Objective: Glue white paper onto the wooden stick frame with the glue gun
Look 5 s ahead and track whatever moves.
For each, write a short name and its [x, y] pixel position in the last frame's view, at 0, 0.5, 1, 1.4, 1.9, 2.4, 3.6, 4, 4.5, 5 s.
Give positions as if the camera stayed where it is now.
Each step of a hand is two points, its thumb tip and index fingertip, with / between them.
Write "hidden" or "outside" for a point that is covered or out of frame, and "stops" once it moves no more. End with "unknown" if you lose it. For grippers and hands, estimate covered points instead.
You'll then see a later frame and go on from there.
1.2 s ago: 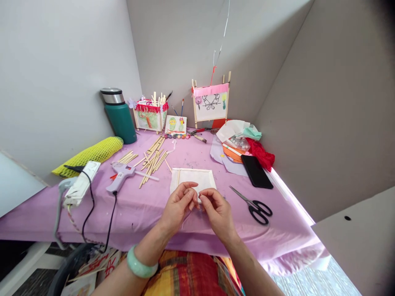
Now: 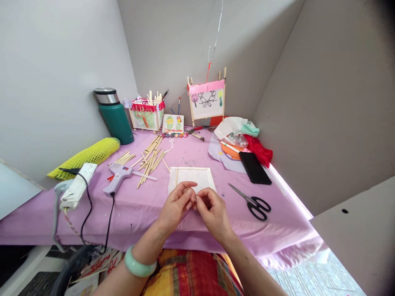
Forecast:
left hand: [194, 190]/[196, 186] [196, 190]/[197, 186] [197, 192]/[198, 188] [195, 190]/[196, 186] [196, 190]/[195, 192] [198, 191]/[201, 191] [200, 193]/[203, 191] [199, 192]/[203, 191] [201, 195]/[204, 193] [194, 192]/[197, 186]
right hand: [197, 197]/[197, 200] [200, 197]/[200, 200] [198, 198]/[198, 202] [199, 201]/[199, 205] [202, 195]/[201, 199] [201, 192]/[202, 194] [206, 191]/[207, 195] [203, 192]/[203, 194] [203, 192]/[204, 195] [200, 198]/[199, 202]

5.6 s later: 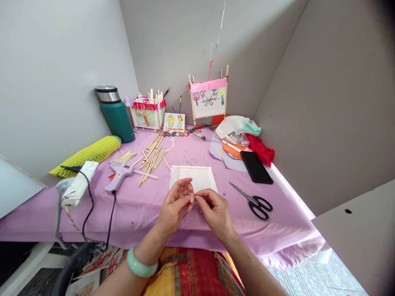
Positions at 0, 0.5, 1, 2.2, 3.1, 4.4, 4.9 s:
left hand: [193, 195]/[192, 181] [193, 199]/[194, 182] [193, 200]/[196, 184] [192, 197]/[200, 185] [215, 215]/[222, 213] [214, 215]/[213, 222] [212, 218]/[218, 216]
right hand: [198, 197]/[195, 199] [199, 200]/[199, 204] [199, 208]/[201, 211] [221, 219]/[226, 230] [218, 211]/[217, 226] [225, 205]/[214, 204] [218, 209]/[217, 231]

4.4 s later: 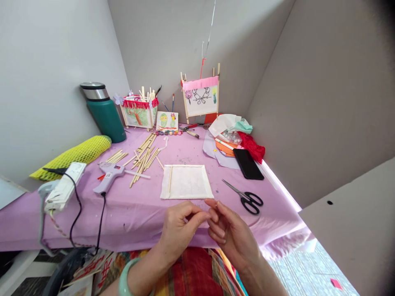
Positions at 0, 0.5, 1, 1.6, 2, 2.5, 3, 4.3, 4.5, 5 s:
left hand: [206, 212]/[206, 220] [205, 215]/[210, 213] [197, 206]/[202, 206] [196, 205]/[197, 217] [206, 215]/[212, 216] [204, 217]/[209, 222] [208, 224]/[207, 232] [223, 227]/[217, 224] [222, 227]/[218, 229] [219, 238]/[215, 236]
right hand: [217, 202]/[207, 202] [210, 206]/[210, 227] [216, 204]/[203, 204] [220, 202]/[211, 203] [223, 202]/[213, 202] [221, 206]/[211, 205] [230, 196]/[224, 197] [254, 200]/[235, 192] [242, 218]/[226, 201] [214, 225]/[204, 209]

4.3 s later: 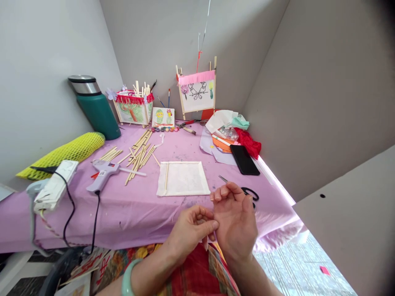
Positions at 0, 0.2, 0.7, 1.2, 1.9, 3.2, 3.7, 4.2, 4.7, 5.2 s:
left hand: [220, 223]/[214, 219] [218, 222]/[215, 224] [215, 233]/[212, 232] [217, 233]/[214, 235] [216, 224]/[212, 223] [200, 218]/[197, 220] [114, 240]/[117, 242] [152, 199]/[155, 190] [160, 197]/[163, 198] [161, 200]/[162, 199]
right hand: [250, 195]/[231, 187] [238, 214]/[222, 197] [210, 221]/[200, 206] [232, 205]/[212, 199] [245, 186]/[227, 184] [237, 187]/[220, 186] [228, 187]/[216, 190] [183, 197]/[179, 198] [171, 191]/[168, 193] [170, 196]/[168, 195]

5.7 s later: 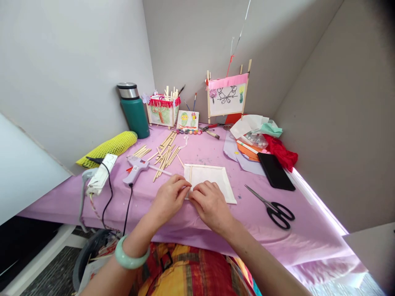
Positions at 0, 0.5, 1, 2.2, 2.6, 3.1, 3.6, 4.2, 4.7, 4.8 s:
left hand: [187, 187]/[191, 188] [189, 188]/[193, 189] [188, 193]/[192, 191] [191, 201]/[192, 204] [186, 189]/[189, 188] [191, 192]/[192, 191] [192, 191]/[192, 191] [195, 193]/[198, 189] [201, 189]/[203, 188] [202, 188]/[204, 186]
right hand: [192, 197]/[190, 199] [195, 198]/[191, 203] [198, 205]/[191, 205] [196, 198]/[193, 199] [195, 198]/[191, 200] [195, 200]/[193, 203] [194, 199]/[194, 201] [201, 193]/[199, 192] [209, 193]/[205, 189] [211, 192]/[207, 188]

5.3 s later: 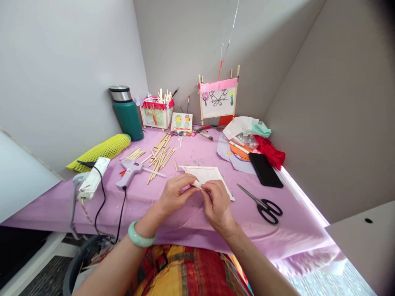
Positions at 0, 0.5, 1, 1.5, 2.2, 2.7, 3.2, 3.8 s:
left hand: [198, 187]/[200, 186] [197, 188]/[199, 187] [180, 167]/[183, 168] [184, 165]/[183, 164] [193, 180]/[192, 169] [201, 178]/[196, 165] [195, 192]/[197, 188] [185, 188]/[189, 185]
right hand: [205, 191]/[200, 190] [204, 190]/[201, 191] [220, 191]/[220, 187] [229, 188]/[228, 188] [222, 186]/[220, 185] [202, 178]/[209, 167] [260, 172]/[258, 168] [279, 178]/[276, 166]

